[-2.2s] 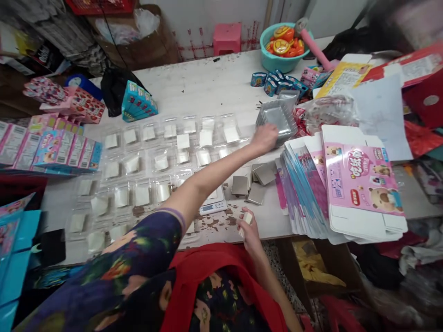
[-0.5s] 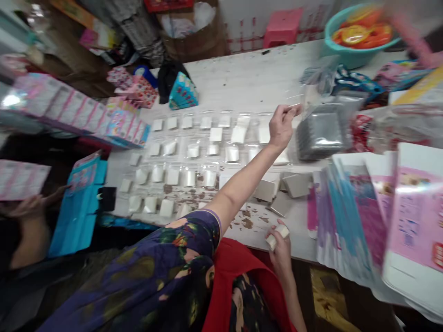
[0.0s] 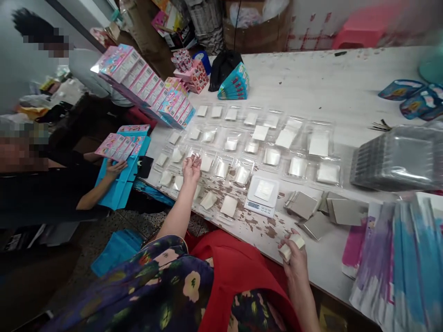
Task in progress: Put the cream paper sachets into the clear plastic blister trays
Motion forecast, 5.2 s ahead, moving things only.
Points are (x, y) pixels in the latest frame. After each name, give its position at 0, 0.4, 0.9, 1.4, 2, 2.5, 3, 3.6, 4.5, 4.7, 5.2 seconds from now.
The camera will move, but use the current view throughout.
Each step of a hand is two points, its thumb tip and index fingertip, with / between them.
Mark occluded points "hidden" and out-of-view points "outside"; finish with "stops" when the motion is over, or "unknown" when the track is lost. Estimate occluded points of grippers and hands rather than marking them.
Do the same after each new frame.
stack of cream paper sachets: (292, 246) (283, 252) (283, 254) (286, 252) (288, 256) (285, 253) (283, 246) (275, 232) (274, 240) (277, 241) (278, 236)
clear plastic blister tray: (193, 163) (205, 158) (207, 161) stops
left hand: (190, 157)/(189, 159) (201, 151)/(201, 152) (209, 157)/(209, 155) (247, 174)/(247, 169) (261, 184)/(263, 184) (260, 194)/(259, 196) (261, 195)/(260, 198) (266, 236)/(267, 236) (266, 192)/(271, 184) (261, 186)/(266, 182) (260, 188)/(265, 185)
right hand: (284, 237)/(292, 229) (276, 242)/(284, 234) (276, 245)/(284, 235) (279, 246)/(287, 236) (281, 248)/(289, 239) (278, 246)/(286, 237) (276, 238)/(283, 229) (280, 228)/(274, 217) (276, 238)/(276, 225) (278, 239)/(279, 225) (279, 233)/(280, 223)

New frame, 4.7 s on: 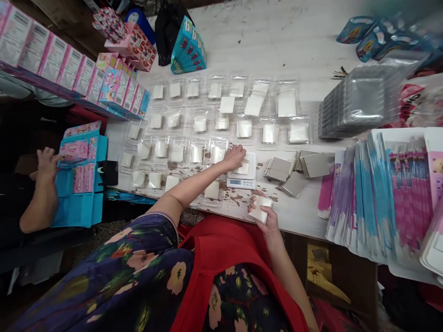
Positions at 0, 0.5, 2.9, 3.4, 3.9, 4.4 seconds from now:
stack of cream paper sachets: (260, 208) (261, 205) (250, 202) (250, 196) (252, 197) (247, 189)
cream paper sachet: (242, 166) (242, 166) (225, 105) stops
left hand: (239, 162)/(244, 156) (239, 164)/(243, 160) (247, 208)/(249, 187) (241, 206)/(242, 206) (245, 200)/(245, 202) (241, 186)/(243, 182)
right hand: (261, 207)/(260, 194) (260, 201)/(261, 192) (241, 195)/(240, 188) (239, 194)/(250, 184) (244, 196)/(252, 182) (244, 195)/(248, 179)

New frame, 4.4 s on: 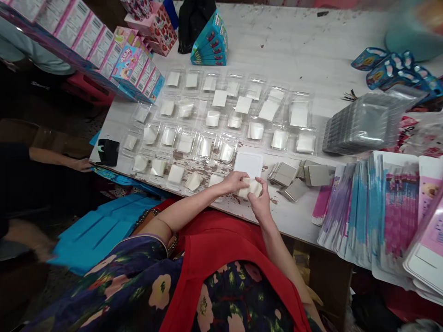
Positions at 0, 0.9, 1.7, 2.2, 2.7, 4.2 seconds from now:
stack of cream paper sachets: (253, 188) (261, 203) (261, 205) (262, 207) (265, 204) (269, 194)
cream paper sachet: (246, 187) (250, 165) (250, 165) (251, 165) (248, 168) (191, 120)
left hand: (248, 185)/(249, 181) (255, 212)/(254, 208) (254, 207)/(253, 209) (248, 164)/(252, 157) (247, 169)/(246, 168) (261, 206)/(262, 201)
right hand: (250, 193)/(256, 179) (255, 199)/(262, 189) (255, 200)/(262, 191) (262, 201)/(263, 192) (269, 197)/(267, 190) (266, 189)/(271, 186)

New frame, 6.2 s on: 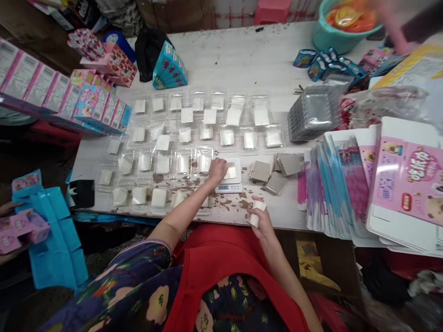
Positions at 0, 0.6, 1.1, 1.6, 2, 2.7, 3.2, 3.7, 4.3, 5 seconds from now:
stack of cream paper sachets: (257, 213) (277, 224) (283, 221) (279, 222) (276, 212) (251, 218) (251, 219) (256, 216) (258, 203) (258, 201)
clear plastic blister tray: hidden (316, 105) (317, 109) (327, 99) (272, 197) (201, 153) (198, 158) stops
left hand: (224, 168)/(224, 164) (319, 127)/(320, 132) (318, 127)/(320, 124) (318, 105)/(319, 110) (257, 203)/(255, 208) (191, 156)/(191, 152) (193, 154)/(190, 150) (223, 173)/(224, 172) (255, 209)/(253, 209) (248, 200)/(246, 200)
right hand: (249, 212)/(253, 199) (274, 217)/(278, 209) (280, 212)/(282, 208) (276, 212)/(278, 207) (279, 201)/(276, 199) (244, 207)/(248, 203) (245, 210)/(248, 204) (253, 204)/(253, 201) (260, 192)/(256, 188) (258, 198)/(259, 187)

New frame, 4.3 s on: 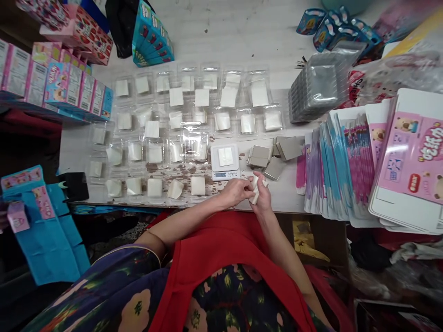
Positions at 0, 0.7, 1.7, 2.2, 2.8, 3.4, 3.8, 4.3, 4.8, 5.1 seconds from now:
stack of cream paper sachets: (257, 188) (257, 187) (252, 196) (252, 197) (251, 191) (252, 188) (247, 182) (250, 190) (253, 194) (254, 195)
left hand: (254, 195)/(252, 194) (246, 186)/(244, 186) (223, 155)/(220, 151) (210, 156)/(210, 155) (245, 197)/(245, 197) (242, 189)/(241, 190) (241, 177)/(241, 177) (221, 153)/(219, 150) (228, 170)/(232, 146) (224, 163)/(229, 145)
right hand: (259, 177)/(255, 173) (257, 184)/(258, 172) (246, 194)/(250, 183) (246, 196)/(250, 186) (244, 187)/(250, 178) (249, 183)/(252, 174) (242, 186)/(246, 175) (245, 190)/(247, 178) (247, 193)/(250, 182) (249, 194)/(252, 183)

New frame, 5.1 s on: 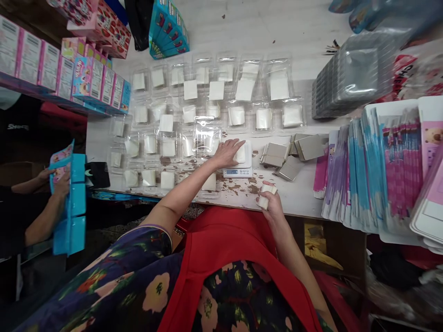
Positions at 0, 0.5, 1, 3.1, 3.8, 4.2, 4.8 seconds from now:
stack of cream paper sachets: (267, 196) (265, 195) (267, 195) (294, 206) (310, 229) (301, 228) (279, 218)
clear plastic blister tray: hidden hidden hidden hidden (275, 199) (277, 197) (287, 197)
cream paper sachet: (239, 154) (238, 156) (223, 151) hidden (207, 136) stops
left hand: (236, 160)/(243, 141) (234, 153)/(238, 147) (218, 147)/(222, 145) unknown
right hand: (262, 193)/(265, 183) (261, 193)/(264, 183) (261, 191)/(265, 183) (293, 199)/(293, 195) (311, 224)/(313, 216) (303, 222)/(306, 215) (272, 220)/(275, 196)

